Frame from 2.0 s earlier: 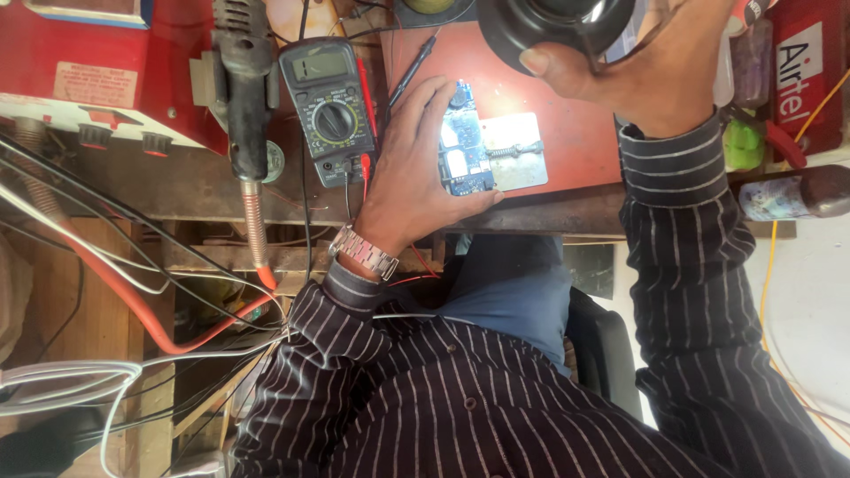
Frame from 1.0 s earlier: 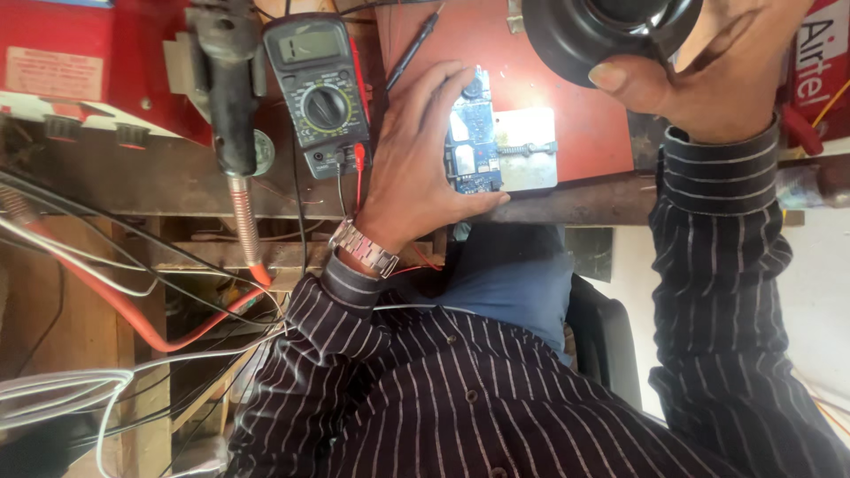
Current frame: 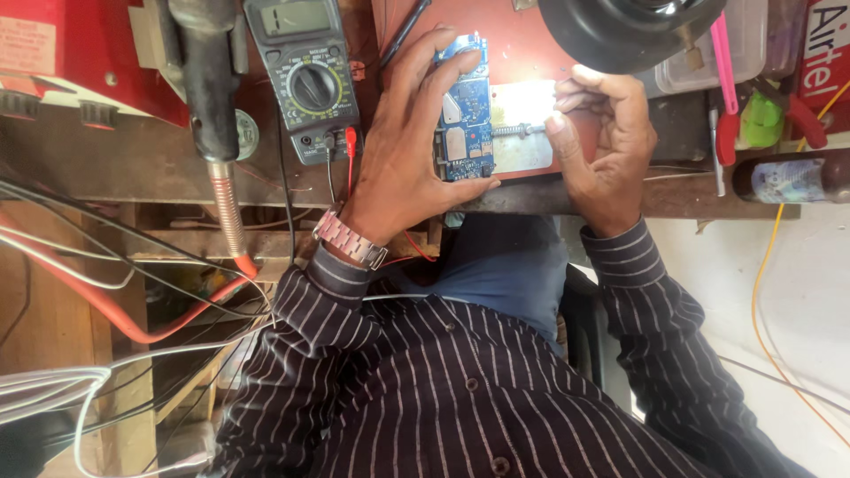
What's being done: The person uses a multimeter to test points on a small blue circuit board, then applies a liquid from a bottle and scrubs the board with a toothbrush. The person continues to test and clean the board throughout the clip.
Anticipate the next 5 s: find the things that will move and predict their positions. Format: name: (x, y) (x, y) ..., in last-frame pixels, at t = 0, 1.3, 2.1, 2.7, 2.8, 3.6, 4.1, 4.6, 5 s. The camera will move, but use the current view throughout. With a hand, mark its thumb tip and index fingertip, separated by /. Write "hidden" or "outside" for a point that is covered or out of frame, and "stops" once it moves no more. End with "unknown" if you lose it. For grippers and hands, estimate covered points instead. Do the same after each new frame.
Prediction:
blue circuit board: (465, 110) (465, 119) (466, 125) (466, 124) (467, 125) (465, 137) stops
metal circuit board holder with spring clamp: (518, 130) (510, 136) (508, 143) (508, 144) (508, 144) (507, 150) (506, 152) (510, 146) (512, 148)
left hand: (492, 184)/(470, 54) (484, 192)/(463, 73) (489, 195)/(472, 83) (487, 201)/(480, 87) (486, 202)/(483, 85) (488, 210)/(473, 79) (490, 209)/(476, 78) (494, 206)/(476, 75) (496, 203)/(475, 74)
right hand: (550, 117)/(579, 82) (519, 145)/(527, 128) (520, 155)/(528, 135) (514, 159)/(526, 137) (512, 159)/(523, 138) (505, 168)/(511, 145) (506, 168)/(512, 143) (508, 161)/(513, 138) (511, 160)/(515, 139)

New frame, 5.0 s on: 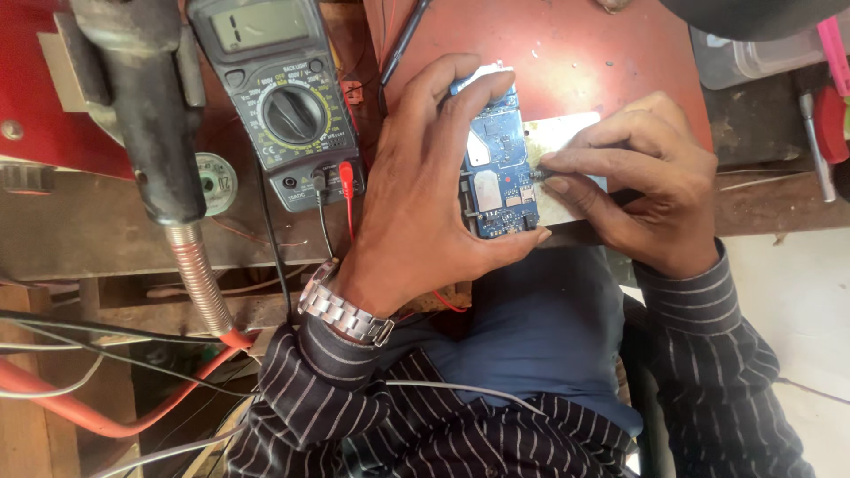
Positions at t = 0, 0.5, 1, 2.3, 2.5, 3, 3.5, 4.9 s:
left hand: (534, 235)/(500, 80) (521, 247)/(504, 83) (514, 250)/(502, 90) (516, 238)/(476, 85) (519, 235)/(468, 80) (524, 231)/(470, 80) (521, 235)/(482, 86) (525, 217)/(475, 66)
right hand: (547, 180)/(551, 156) (535, 191)/(540, 167) (536, 199)/(539, 174) (536, 193)/(540, 166) (535, 195)/(540, 164) (541, 192)/(542, 167) (556, 182)/(510, 184) outside

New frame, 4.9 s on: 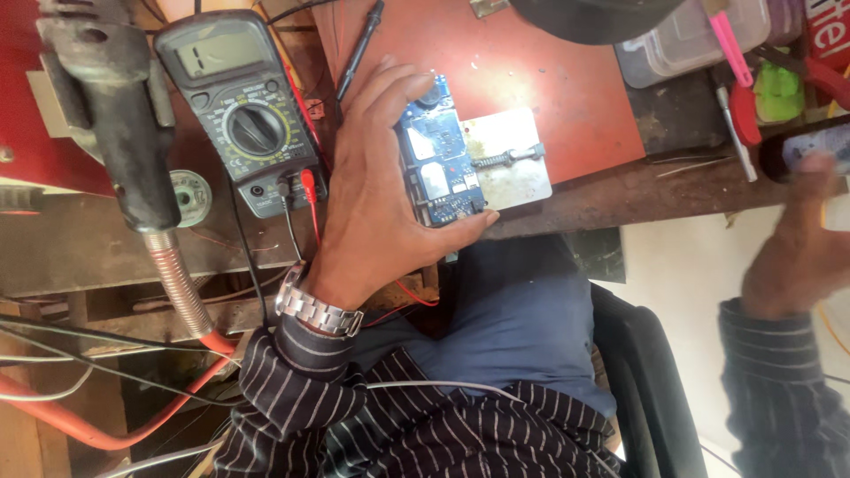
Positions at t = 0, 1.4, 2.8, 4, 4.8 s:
brown bottle with label: (809, 151) (551, 307) (562, 137) (567, 116) (592, 128)
tan bottle cap: hidden (509, 316) (368, 162) (375, 155) (398, 169)
left hand: (486, 213)/(422, 79) (563, 333)/(499, 272) (398, 172)/(364, 144) (406, 176)/(365, 127) (442, 206)/(371, 145)
right hand: (794, 159)/(834, 143) (512, 314)/(527, 247) (607, 165)/(587, 116) (628, 145)/(589, 90) (580, 172)/(617, 85)

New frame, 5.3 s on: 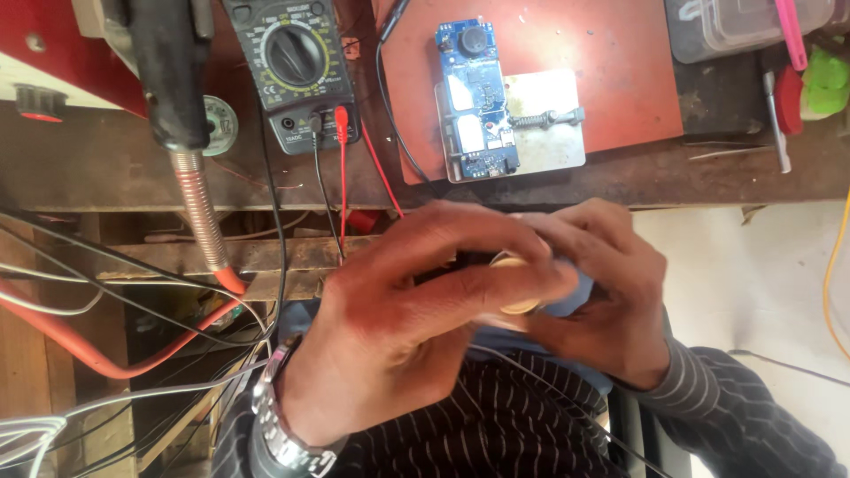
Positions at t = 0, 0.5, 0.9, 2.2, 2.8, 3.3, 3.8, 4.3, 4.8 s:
brown bottle with label: (560, 287) (526, 308) (526, 311) (532, 332) outside (840, 143) (835, 143) (828, 141) (819, 140)
tan bottle cap: (514, 283) (556, 316) (569, 321) (577, 338) hidden hidden hidden hidden hidden
pink toothbrush: (790, 29) (790, 29) (790, 29) (790, 29) (790, 29) (790, 29) (735, 61) (683, 92) (632, 121)
left hand: (486, 307)/(554, 273) (557, 365)/(574, 207) (589, 417)/(562, 214) (592, 404)/(594, 323) (514, 242)/(452, 108) (492, 200)/(409, 30) (507, 188)/(432, 21) (508, 186)/(433, 24) (512, 184)/(439, 26)
right hand: (494, 303)/(522, 215) (500, 340)/(523, 263) (511, 352)/(532, 266) (555, 387)/(542, 311) outside (824, 154)/outside (774, 18)/(792, 17) (807, 11)/(811, 13) (630, 159)/(585, 116)

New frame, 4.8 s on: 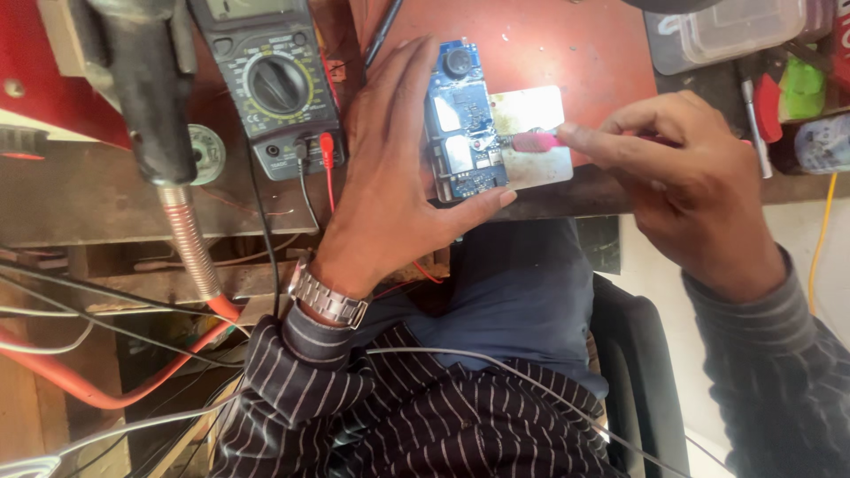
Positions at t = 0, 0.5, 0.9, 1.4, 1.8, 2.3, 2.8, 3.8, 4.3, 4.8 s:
pink toothbrush: (618, 138) (590, 109) (598, 90) (590, 97) (587, 110) (581, 71) (585, 79) (605, 86) (600, 76) (596, 85)
right hand: (617, 169)/(571, 130) (571, 127)/(524, 104) (594, 126)/(563, 92) (569, 108)/(523, 99) (574, 124)/(525, 117) (563, 85)/(514, 82) (578, 98)/(535, 91) (594, 122)/(534, 112) (600, 99)/(548, 91) (589, 116)/(528, 115)

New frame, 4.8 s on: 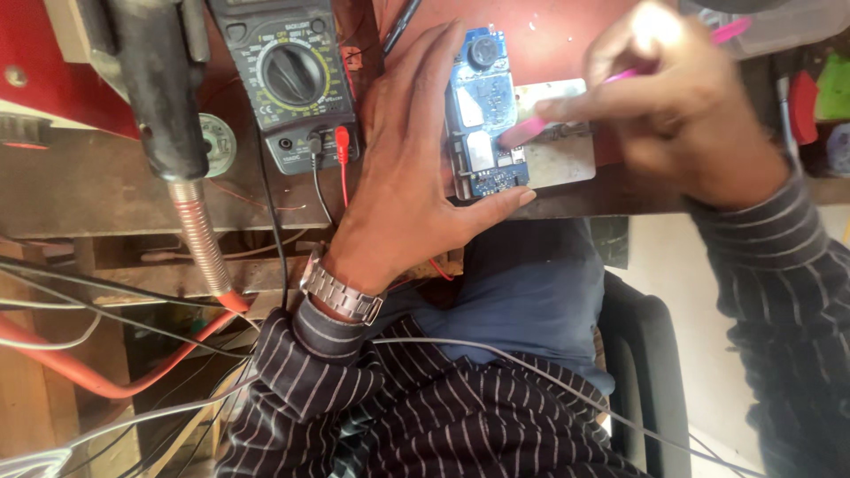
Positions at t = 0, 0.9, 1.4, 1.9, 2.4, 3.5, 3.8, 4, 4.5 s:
pink toothbrush: (624, 80) (660, 145) (669, 123) (628, 144) (630, 151) (606, 167) (613, 166) (676, 162) (668, 139)
right hand: (614, 111)/(550, 109) (618, 169)/(582, 138) (603, 170)/(587, 127) (600, 165)/(555, 142) (613, 162)/(546, 133) (601, 185)/(541, 149) (597, 187)/(539, 141) (639, 181)/(574, 136) (629, 158)/(583, 119)

